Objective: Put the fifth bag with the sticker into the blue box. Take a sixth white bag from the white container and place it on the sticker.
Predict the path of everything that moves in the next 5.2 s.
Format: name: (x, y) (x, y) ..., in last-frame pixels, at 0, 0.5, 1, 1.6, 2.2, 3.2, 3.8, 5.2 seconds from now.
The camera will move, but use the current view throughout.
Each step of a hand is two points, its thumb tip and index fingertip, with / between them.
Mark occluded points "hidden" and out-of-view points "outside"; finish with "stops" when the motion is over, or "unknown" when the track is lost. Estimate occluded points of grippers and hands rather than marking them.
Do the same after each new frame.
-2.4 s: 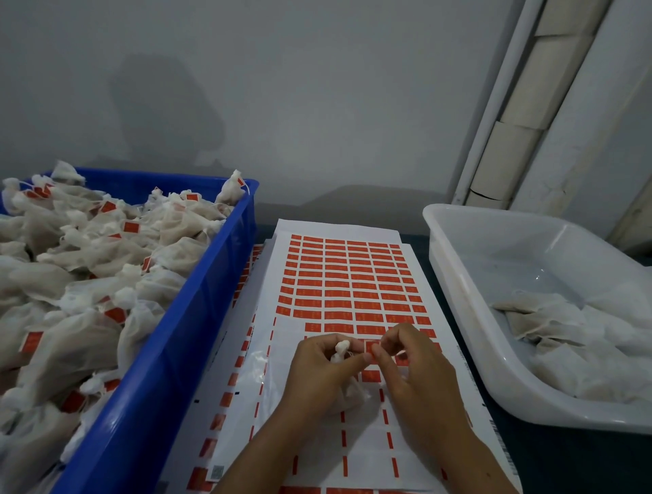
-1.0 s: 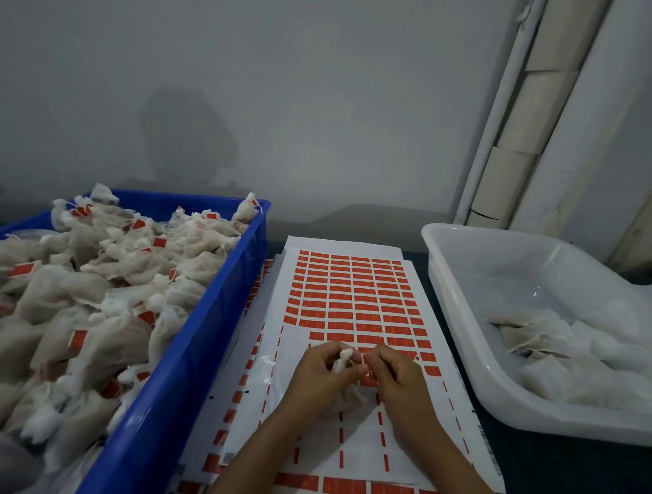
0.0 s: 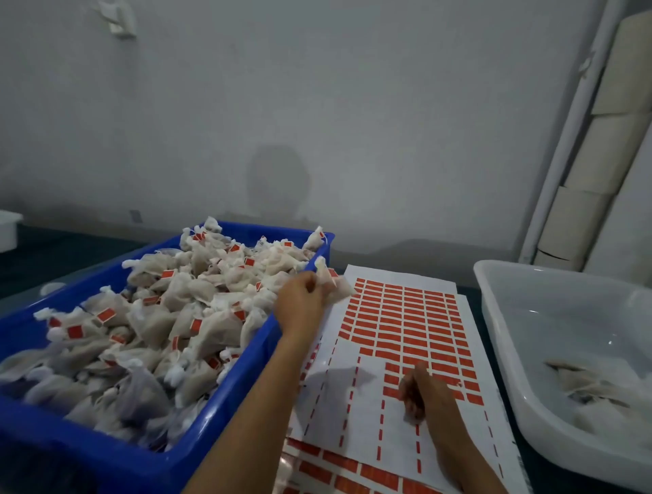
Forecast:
small white drawstring bag: (332, 283) (260, 262) hidden hidden hidden hidden hidden hidden
small white drawstring bag: (601, 420) (601, 420) (601, 420) (601, 420) (601, 420) (575, 385) (427, 337) (375, 350)
left hand: (324, 279)/(325, 290) (264, 268)/(253, 275) (355, 263)/(352, 260) (405, 365)/(401, 366) (403, 367)/(399, 364) (401, 366)/(396, 365) (419, 365)/(407, 317) (363, 332)/(363, 331)
right hand: (413, 365)/(396, 394) (408, 369)/(396, 395) (407, 370)/(397, 390) (405, 370)/(397, 377) (556, 331)/(552, 338) (581, 353)/(575, 361) (433, 311)/(430, 307) (419, 352)/(408, 365)

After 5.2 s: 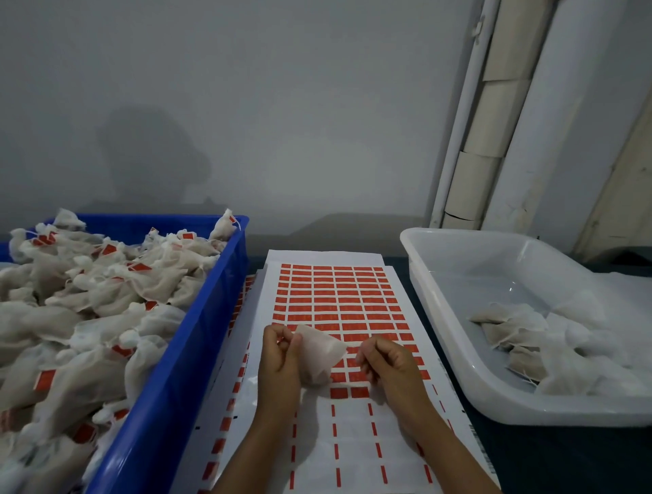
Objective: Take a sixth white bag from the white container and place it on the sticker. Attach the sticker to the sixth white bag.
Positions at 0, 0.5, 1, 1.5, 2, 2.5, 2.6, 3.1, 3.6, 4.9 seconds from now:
small white drawstring bag: (318, 353) (320, 362) (317, 365) (313, 365) (315, 366) (316, 367) (318, 369) (323, 369) (330, 367) (343, 377)
left hand: (300, 332)/(299, 331) (338, 351)/(326, 348) (339, 351)/(340, 353) (327, 340)/(324, 346) (325, 341)/(321, 344) (328, 341)/(324, 343) (331, 342)/(326, 346) (338, 347)/(334, 349) (340, 352)/(345, 366) (344, 351)/(344, 333)
right hand: (364, 343)/(355, 361) (362, 344)/(351, 357) (349, 355)/(348, 366) (362, 352)/(363, 362) (366, 352)/(364, 355) (373, 337)/(371, 330) (372, 337)/(370, 325) (345, 359)/(341, 358) (350, 354)/(347, 354) (345, 363)/(341, 352)

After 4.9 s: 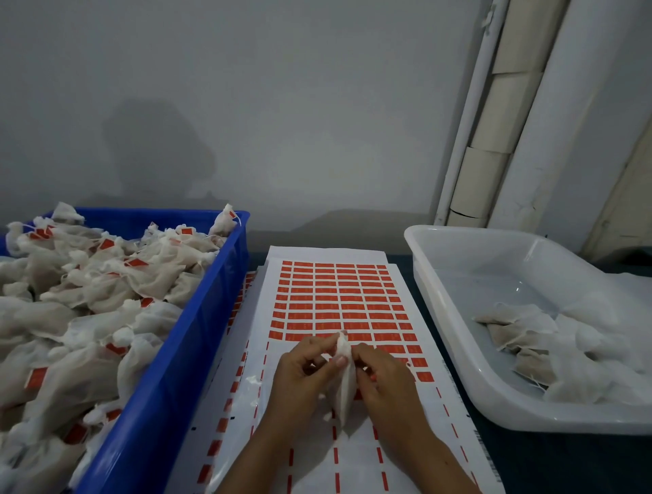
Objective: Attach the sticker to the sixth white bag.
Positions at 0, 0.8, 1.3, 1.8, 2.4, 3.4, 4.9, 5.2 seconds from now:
left hand: (345, 351)/(345, 333) (347, 352)/(341, 342) (339, 357)/(328, 345) (350, 358)/(336, 343) (356, 360)/(343, 344) (344, 354)/(333, 342) (348, 357)/(352, 358) (371, 374)/(360, 354)
right hand: (346, 364)/(342, 352) (343, 359)/(344, 353) (327, 398)/(322, 369) (338, 361)/(344, 355) (348, 361)/(348, 349) (342, 355)/(339, 351) (357, 350)/(355, 348) (354, 348)/(359, 348)

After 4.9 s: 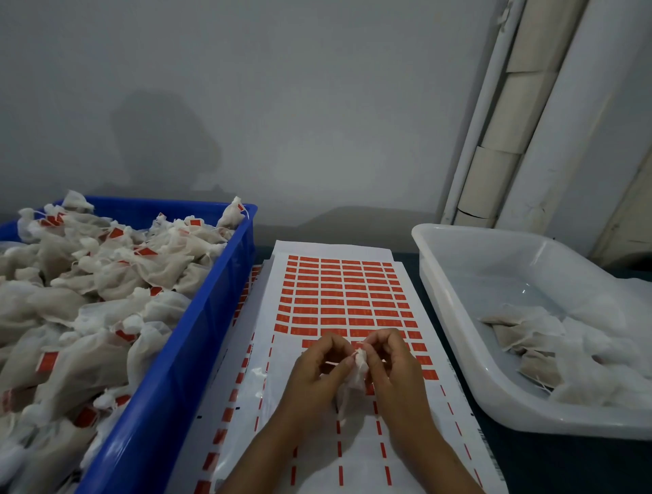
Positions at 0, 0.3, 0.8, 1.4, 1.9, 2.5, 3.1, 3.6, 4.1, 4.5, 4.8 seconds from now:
small white drawstring bag: (352, 379) (352, 373) (343, 372) (345, 376) (342, 379) (322, 375) (296, 362) (301, 363) stops
left hand: (354, 353)/(357, 353) (377, 369)/(366, 349) (345, 344)/(348, 344) (350, 348)/(349, 349) (351, 349)/(350, 360) (338, 351)/(335, 365) (305, 343)/(304, 355) (310, 345)/(309, 355) stops
right hand: (363, 345)/(361, 344) (361, 343)/(365, 343) (347, 355)/(346, 336) (350, 362)/(360, 355) (367, 357)/(379, 353) (359, 356)/(367, 357) (367, 384)/(360, 366) (373, 420)/(367, 391) (368, 420)/(363, 388) (377, 421)/(368, 388) (375, 419)/(367, 386)

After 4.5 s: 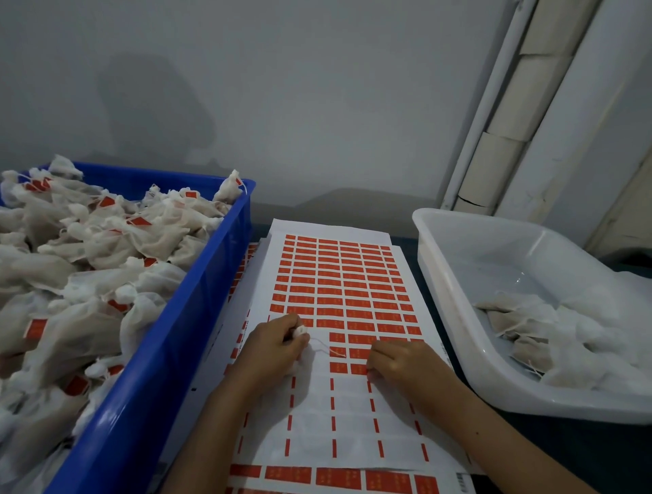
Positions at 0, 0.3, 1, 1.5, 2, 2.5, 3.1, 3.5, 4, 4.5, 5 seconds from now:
small white drawstring bag: (298, 342) (299, 342) (299, 343) (292, 344) (293, 345) (294, 346) (299, 339) (329, 342) (330, 340) (314, 334) hidden
red sticker: (359, 369) (359, 369) (359, 369) (359, 369) (359, 369) (359, 369) (359, 369) (359, 369) (359, 369) (347, 361) (345, 352)
left hand: (307, 325)/(306, 335) (306, 325)/(306, 337) (308, 325)/(307, 336) (299, 318)/(301, 327) (298, 320)/(300, 325) (301, 319)/(302, 323) (302, 325)/(301, 318) (374, 376)/(344, 338) (375, 370)/(342, 333) (360, 362)/(324, 327) (380, 374)/(331, 324)
right hand: (370, 399)/(364, 367) (369, 397)/(362, 366) (366, 398)/(361, 365) (335, 361)/(334, 366) (332, 360)/(328, 363) (321, 356)/(325, 335) (351, 347)/(368, 321) (379, 348)/(392, 323) (388, 352)/(408, 329) (393, 336)/(421, 311) (368, 354)/(412, 303)

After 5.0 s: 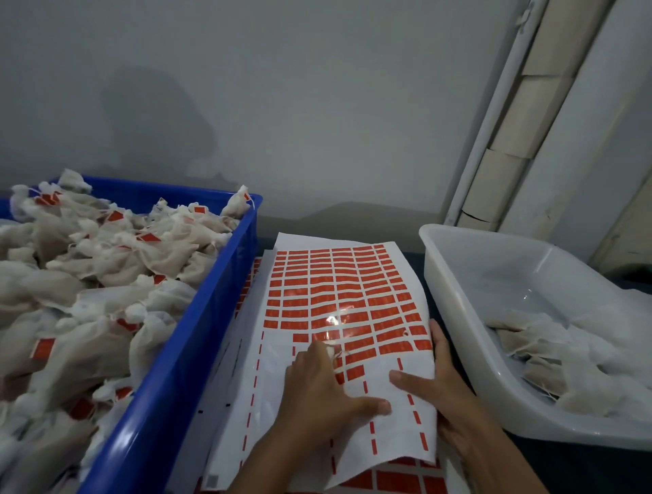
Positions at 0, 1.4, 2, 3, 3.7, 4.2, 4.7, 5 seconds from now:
small white drawstring bag: hidden (321, 361) (319, 361) (322, 366) (339, 384) (340, 399) stops
red sticker: (354, 373) (349, 372) (323, 357) (346, 366) (366, 322) (388, 309) (392, 336) (366, 333)
left hand: (393, 397)/(341, 343) (355, 364)/(334, 354) (326, 343)/(313, 334) (344, 349)/(325, 345) (340, 340)/(352, 347) (357, 352)/(361, 359) (346, 344)/(348, 347) (346, 346)/(349, 345)
right hand: (379, 376)/(422, 322) (376, 380)/(385, 362) (386, 367)/(430, 328) (349, 351)/(351, 355) (358, 345)/(345, 340) (373, 341)/(367, 338) (403, 333)/(411, 330) (369, 341)/(371, 336)

